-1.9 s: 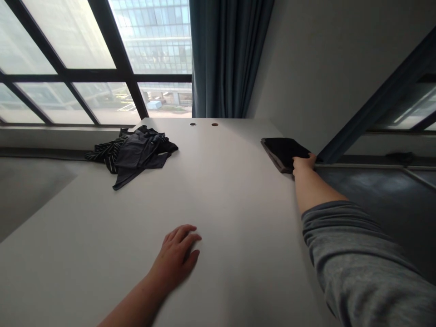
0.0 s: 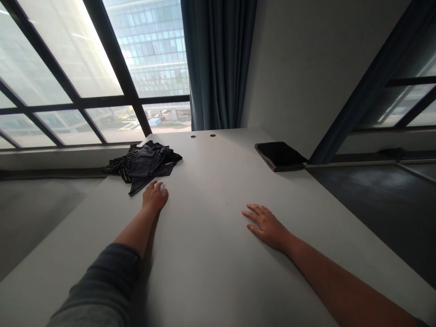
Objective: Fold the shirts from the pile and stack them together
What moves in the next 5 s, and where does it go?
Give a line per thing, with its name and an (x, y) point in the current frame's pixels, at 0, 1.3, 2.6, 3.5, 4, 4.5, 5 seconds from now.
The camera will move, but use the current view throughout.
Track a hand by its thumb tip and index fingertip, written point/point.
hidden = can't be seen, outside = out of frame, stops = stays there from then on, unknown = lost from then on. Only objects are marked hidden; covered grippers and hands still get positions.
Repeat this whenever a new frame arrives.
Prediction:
navy polo shirt with white trim: (150, 163) (152, 164) (206, 192) (223, 241) (219, 249) stops
left hand: (165, 190)/(161, 183) (163, 180)/(163, 177) (229, 213)/(228, 210) (205, 215)/(201, 221) (200, 211)/(200, 211) (200, 210)/(202, 208) (204, 212)/(205, 212)
right hand: (248, 225)/(241, 213) (249, 223)/(242, 214) (254, 209)/(248, 206) (249, 245)/(250, 254) (208, 210)/(205, 209) (211, 207)/(206, 207) (212, 211)/(208, 211)

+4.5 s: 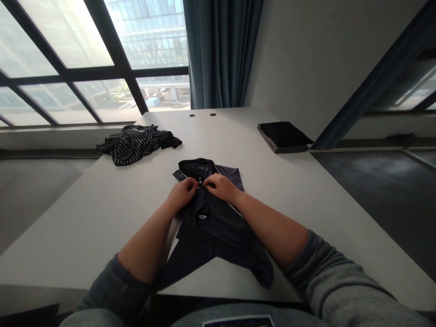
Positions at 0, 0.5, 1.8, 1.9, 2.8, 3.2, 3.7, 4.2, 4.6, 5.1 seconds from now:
left hand: (196, 189)/(198, 187) (201, 191)/(201, 191) (205, 186)/(204, 187) (205, 188)/(203, 189) (202, 186)/(200, 189) (202, 186)/(200, 188) (203, 185)/(200, 187) (205, 189)/(200, 186) (199, 193)/(201, 186) (201, 185)/(203, 182)

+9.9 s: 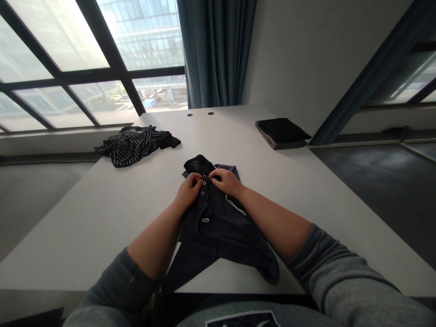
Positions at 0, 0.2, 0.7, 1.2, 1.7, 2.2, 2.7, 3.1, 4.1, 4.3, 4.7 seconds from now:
left hand: (201, 181)/(202, 179) (199, 179)/(203, 175) (201, 182)/(207, 172) (195, 174)/(199, 174) (196, 176)/(196, 176) (201, 179)/(199, 180) (203, 180)/(198, 181) (203, 185)/(201, 186) stops
right hand: (213, 179)/(209, 179) (212, 180)/(209, 180) (211, 180)/(208, 180) (210, 180)/(205, 181) (207, 183)/(203, 185) (208, 183)/(205, 183) (208, 184)/(204, 183) (209, 185)/(204, 183) (210, 185)/(206, 186) stops

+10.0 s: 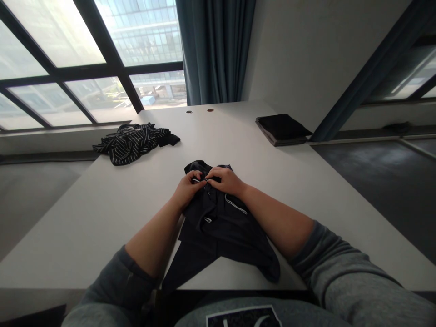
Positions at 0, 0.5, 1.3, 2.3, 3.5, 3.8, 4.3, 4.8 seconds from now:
left hand: (206, 182)/(199, 180) (207, 185)/(204, 182) (207, 183)/(207, 184) (206, 185)/(205, 181) (195, 178)/(199, 175) (196, 176)/(201, 169) (195, 175)/(197, 174) (188, 170)/(187, 169)
right hand: (210, 181)/(206, 181) (210, 183)/(208, 181) (212, 185)/(208, 184) (209, 180)/(209, 181) (222, 168)/(219, 168) (225, 167)/(221, 169) (220, 172)/(218, 173) (225, 170)/(216, 171)

